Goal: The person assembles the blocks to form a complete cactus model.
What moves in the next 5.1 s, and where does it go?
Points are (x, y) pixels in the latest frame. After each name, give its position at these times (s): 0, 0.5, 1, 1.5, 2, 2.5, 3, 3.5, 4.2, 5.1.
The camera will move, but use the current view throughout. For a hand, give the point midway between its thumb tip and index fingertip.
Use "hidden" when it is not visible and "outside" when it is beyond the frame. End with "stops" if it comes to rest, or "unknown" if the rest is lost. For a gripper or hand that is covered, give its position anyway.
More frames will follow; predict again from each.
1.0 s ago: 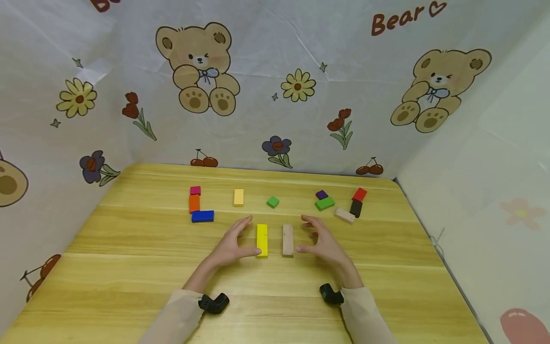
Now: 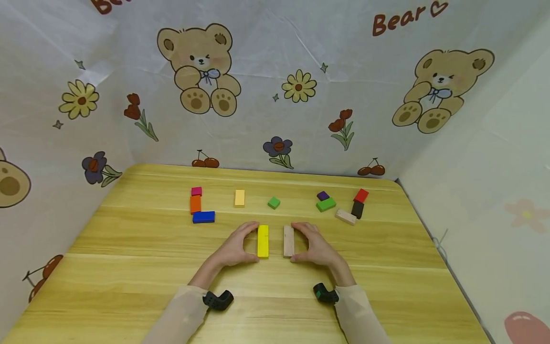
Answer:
long yellow block: (263, 241) (263, 242) (269, 257) (266, 276) (266, 279) stops
long natural wood block: (289, 241) (289, 240) (291, 237) (276, 236) (269, 239) stops
left hand: (263, 242) (263, 243) (269, 258) (267, 278) (267, 280) (267, 281) (267, 280) (267, 279) (267, 272) (275, 268)
right hand: (293, 242) (294, 242) (295, 237) (281, 238) (274, 240) stops

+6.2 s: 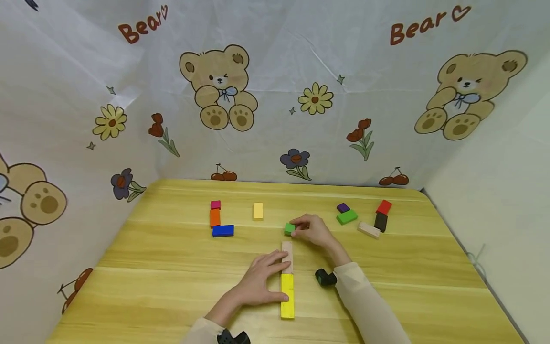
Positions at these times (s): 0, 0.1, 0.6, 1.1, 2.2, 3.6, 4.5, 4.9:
right hand: (294, 229) (294, 230) (292, 235) (292, 236) (305, 230) (382, 228) (381, 234) (382, 235)

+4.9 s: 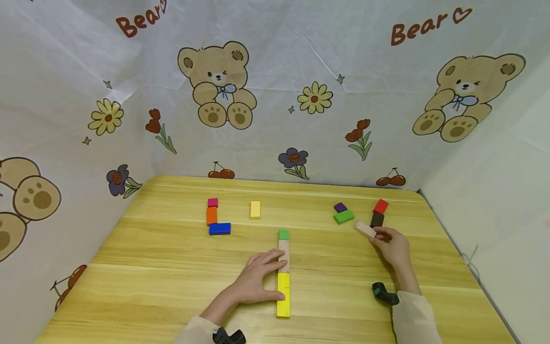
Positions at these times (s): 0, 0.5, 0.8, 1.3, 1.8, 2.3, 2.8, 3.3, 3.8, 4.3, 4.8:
shorter natural wood block: (365, 229) (358, 228) (347, 229) (332, 232) (314, 238) (304, 246) (301, 248) stops
right hand: (378, 235) (370, 233) (359, 233) (343, 235) (326, 241) (315, 248) (313, 250) (312, 251) (311, 252) (311, 251) (333, 237)

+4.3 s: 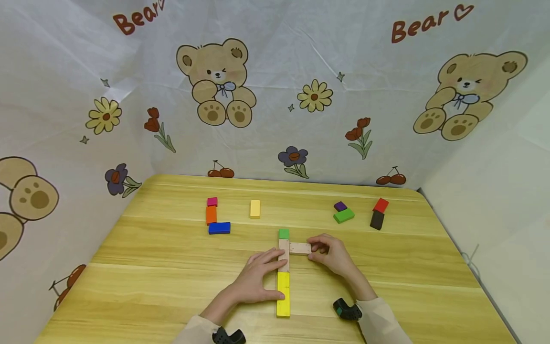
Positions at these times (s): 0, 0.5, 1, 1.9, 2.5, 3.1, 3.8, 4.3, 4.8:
dark brown block: (377, 220) (377, 220) (377, 220) (377, 220) (377, 220) (378, 221) (360, 218) (335, 218) (318, 222)
right hand: (311, 251) (333, 236) (391, 212) (386, 220) (385, 221) (384, 222) (368, 218) (342, 218) (324, 224)

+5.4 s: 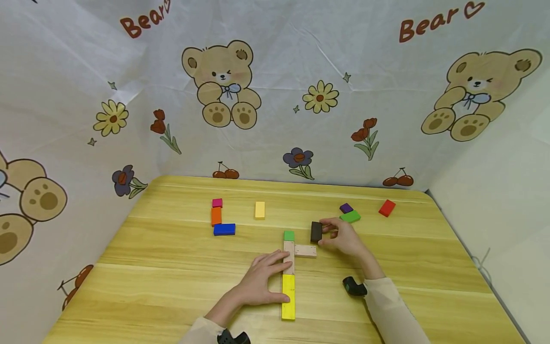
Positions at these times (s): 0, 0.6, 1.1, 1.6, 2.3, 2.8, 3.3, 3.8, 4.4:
right hand: (323, 233) (321, 237) (321, 238) (320, 238) (320, 238) (342, 227) (395, 202) (397, 207) (396, 209)

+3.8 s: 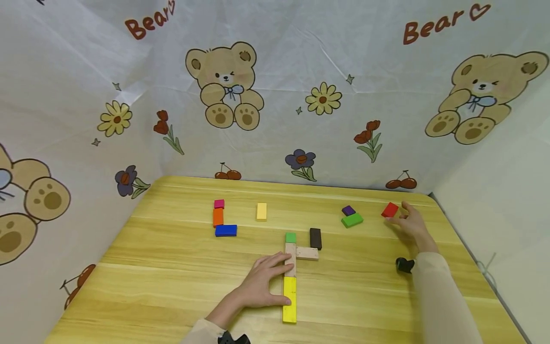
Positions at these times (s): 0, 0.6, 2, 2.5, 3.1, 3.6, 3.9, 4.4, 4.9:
red block: (390, 210) (389, 211) (361, 202) (330, 209) (318, 217) stops
right hand: (400, 210) (399, 212) (370, 203) (338, 210) (327, 217) (325, 219) stops

